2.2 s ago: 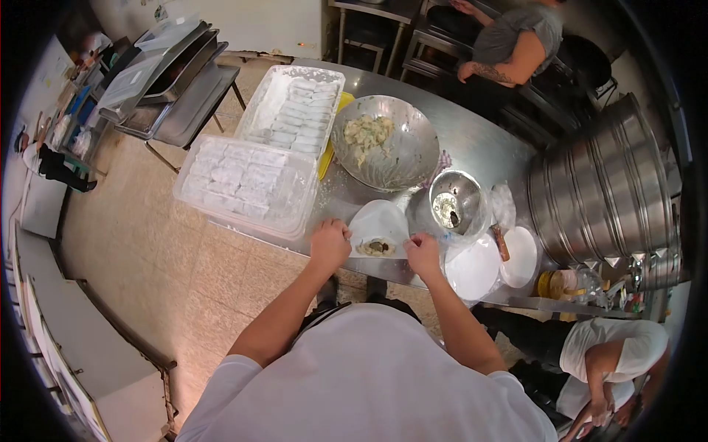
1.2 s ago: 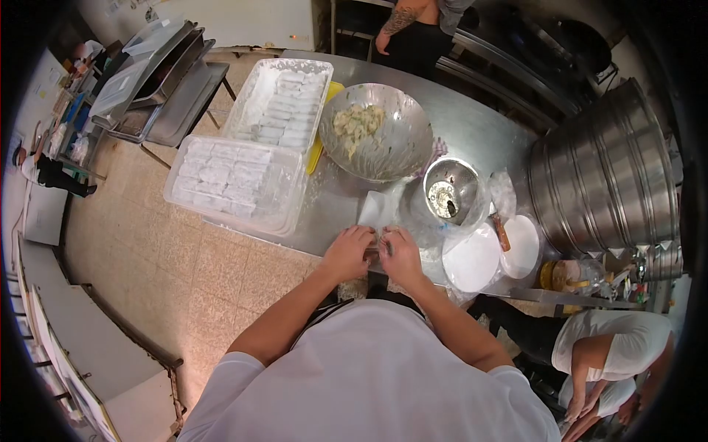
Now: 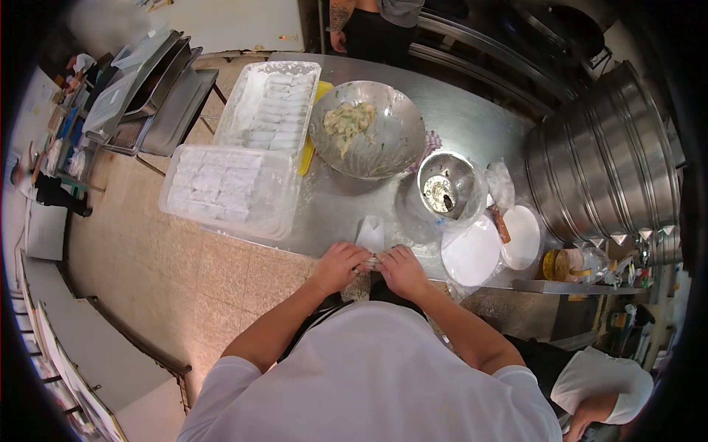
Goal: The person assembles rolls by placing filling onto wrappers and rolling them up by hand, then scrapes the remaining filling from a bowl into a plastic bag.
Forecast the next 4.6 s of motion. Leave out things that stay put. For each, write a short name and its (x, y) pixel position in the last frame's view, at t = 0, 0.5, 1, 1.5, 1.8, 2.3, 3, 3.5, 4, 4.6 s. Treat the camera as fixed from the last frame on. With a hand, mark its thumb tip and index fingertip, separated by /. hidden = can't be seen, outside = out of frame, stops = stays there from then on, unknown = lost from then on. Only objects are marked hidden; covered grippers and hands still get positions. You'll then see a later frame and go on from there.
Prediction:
white wrapper with filling (roll): (371, 249) (370, 241) (370, 237) (371, 234) (373, 233) (373, 235) (371, 236) (371, 237) (374, 236) (368, 225)
left hand: (363, 266)/(370, 253) (362, 246)/(364, 245) (363, 246)/(367, 236) (368, 245)/(374, 228) (368, 243)/(374, 226) (368, 245)/(372, 227) (367, 246)/(370, 229) (368, 245)/(371, 230) (369, 243)/(370, 229) (363, 230)/(367, 215)
right hand: (380, 268)/(380, 257) (376, 262)/(375, 252) (377, 251)/(377, 242) (378, 240)/(378, 229) (378, 244)/(379, 225) (352, 201)/(374, 174) (334, 181)/(328, 161) (390, 232)/(365, 218) (383, 249)/(379, 228) (377, 234)/(376, 218)

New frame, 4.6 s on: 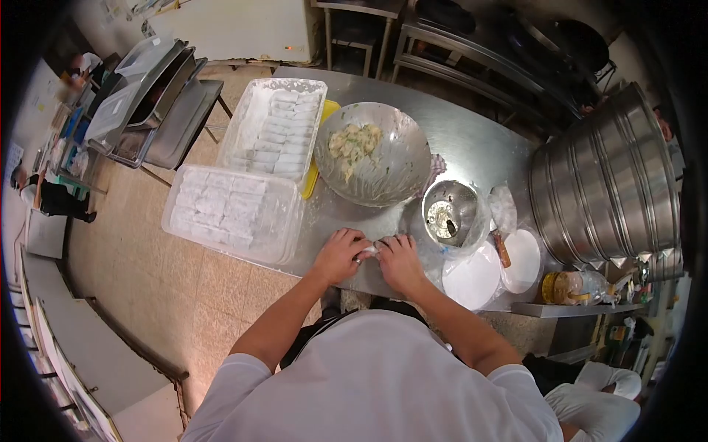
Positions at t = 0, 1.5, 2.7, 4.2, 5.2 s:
white wrapper with filling (roll): (371, 251) (242, 147) hidden hidden hidden
round white wrapper: hidden hidden (475, 272) (409, 274) (374, 250)
left hand: (366, 256)/(370, 241) (339, 250)/(332, 235) (374, 264)/(376, 251) (370, 276)/(384, 268) (353, 270)/(345, 267)
right hand: (379, 260)/(379, 244) (239, 142)/(239, 137) (464, 289)/(468, 287) (406, 306)/(411, 291) (395, 274)/(402, 268)

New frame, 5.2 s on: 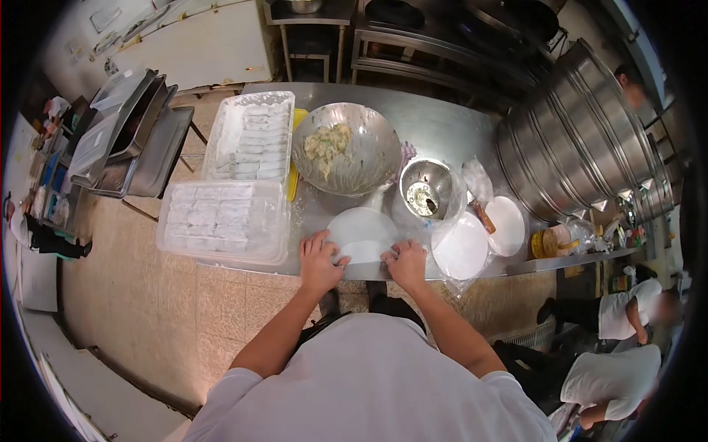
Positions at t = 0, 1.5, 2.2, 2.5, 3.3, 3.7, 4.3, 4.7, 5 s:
round white wrapper: (363, 236) (354, 228) (349, 231) (350, 226) (354, 229) stops
lump of pale filling: hidden (329, 172) (358, 229) (350, 249) (359, 248) stops
right hand: (387, 256)/(392, 250) (327, 184)/(330, 182) (356, 228)/(357, 231) (351, 249)/(348, 248) (375, 243)/(369, 242) (371, 249)/(370, 236) (401, 205)/(405, 196) (426, 206)/(429, 203) (421, 206)/(422, 200)

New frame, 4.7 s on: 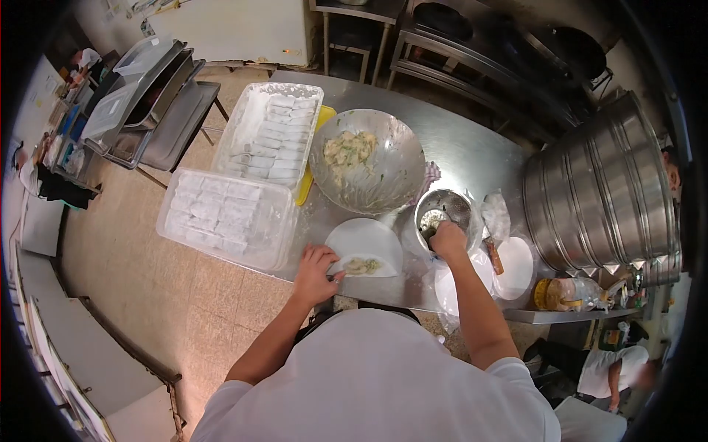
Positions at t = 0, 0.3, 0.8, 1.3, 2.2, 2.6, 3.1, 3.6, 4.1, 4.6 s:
small dark food slice: (436, 232) (432, 231) (368, 266) stops
right hand: (438, 236)/(443, 232) (434, 235)/(436, 228) (369, 267)/(367, 261) (425, 228)/(422, 223) (426, 222)/(425, 222) (420, 221)/(421, 222) (421, 219)/(424, 219) (422, 220)/(422, 219) (474, 223)/(472, 220) (443, 250)/(443, 244)

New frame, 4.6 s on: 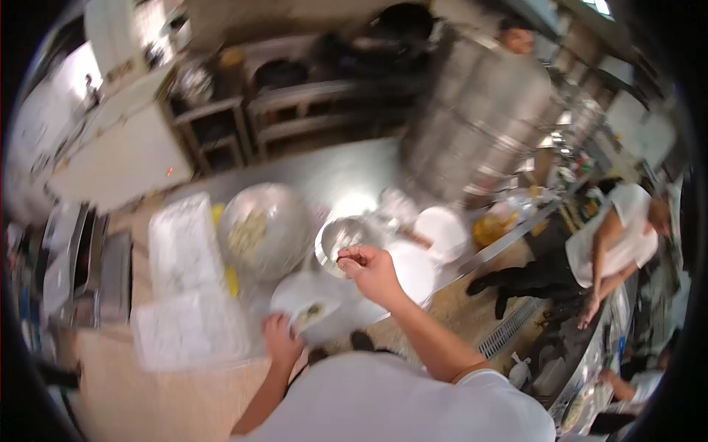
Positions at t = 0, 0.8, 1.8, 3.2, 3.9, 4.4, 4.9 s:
left hand: (294, 332)/(288, 318) (288, 328)/(280, 316) (291, 329)/(290, 331) (369, 333)/(374, 334) (279, 328)/(263, 321) (287, 333)/(281, 338) (289, 330)/(290, 332)
right hand: (342, 261)/(340, 257) (316, 307)/(315, 302) (323, 314)/(329, 311) (326, 312)/(326, 311) (330, 316)/(335, 315) stops

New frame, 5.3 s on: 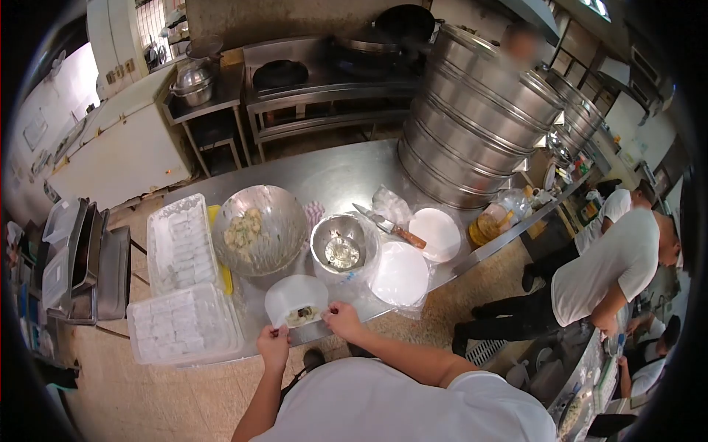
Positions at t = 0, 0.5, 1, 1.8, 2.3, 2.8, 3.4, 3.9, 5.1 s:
round white wrapper: (297, 302) (299, 300) (298, 306) (295, 315) (304, 326) (300, 315) stops
left hand: (284, 327)/(283, 331) (297, 323)/(292, 320) (301, 328)/(298, 318) (302, 340)/(293, 313) (304, 344)/(303, 331) (301, 321)/(297, 319) (294, 320)/(293, 314) (299, 320)/(297, 305) (301, 323)/(298, 309)
right hand: (323, 313)/(327, 314) (316, 315)/(320, 314) (307, 317)/(306, 313) (306, 328)/(299, 316) (320, 340)/(310, 328) (311, 329)/(308, 319) (308, 322)/(307, 315) (307, 313)/(303, 301) (238, 290)/(231, 269)

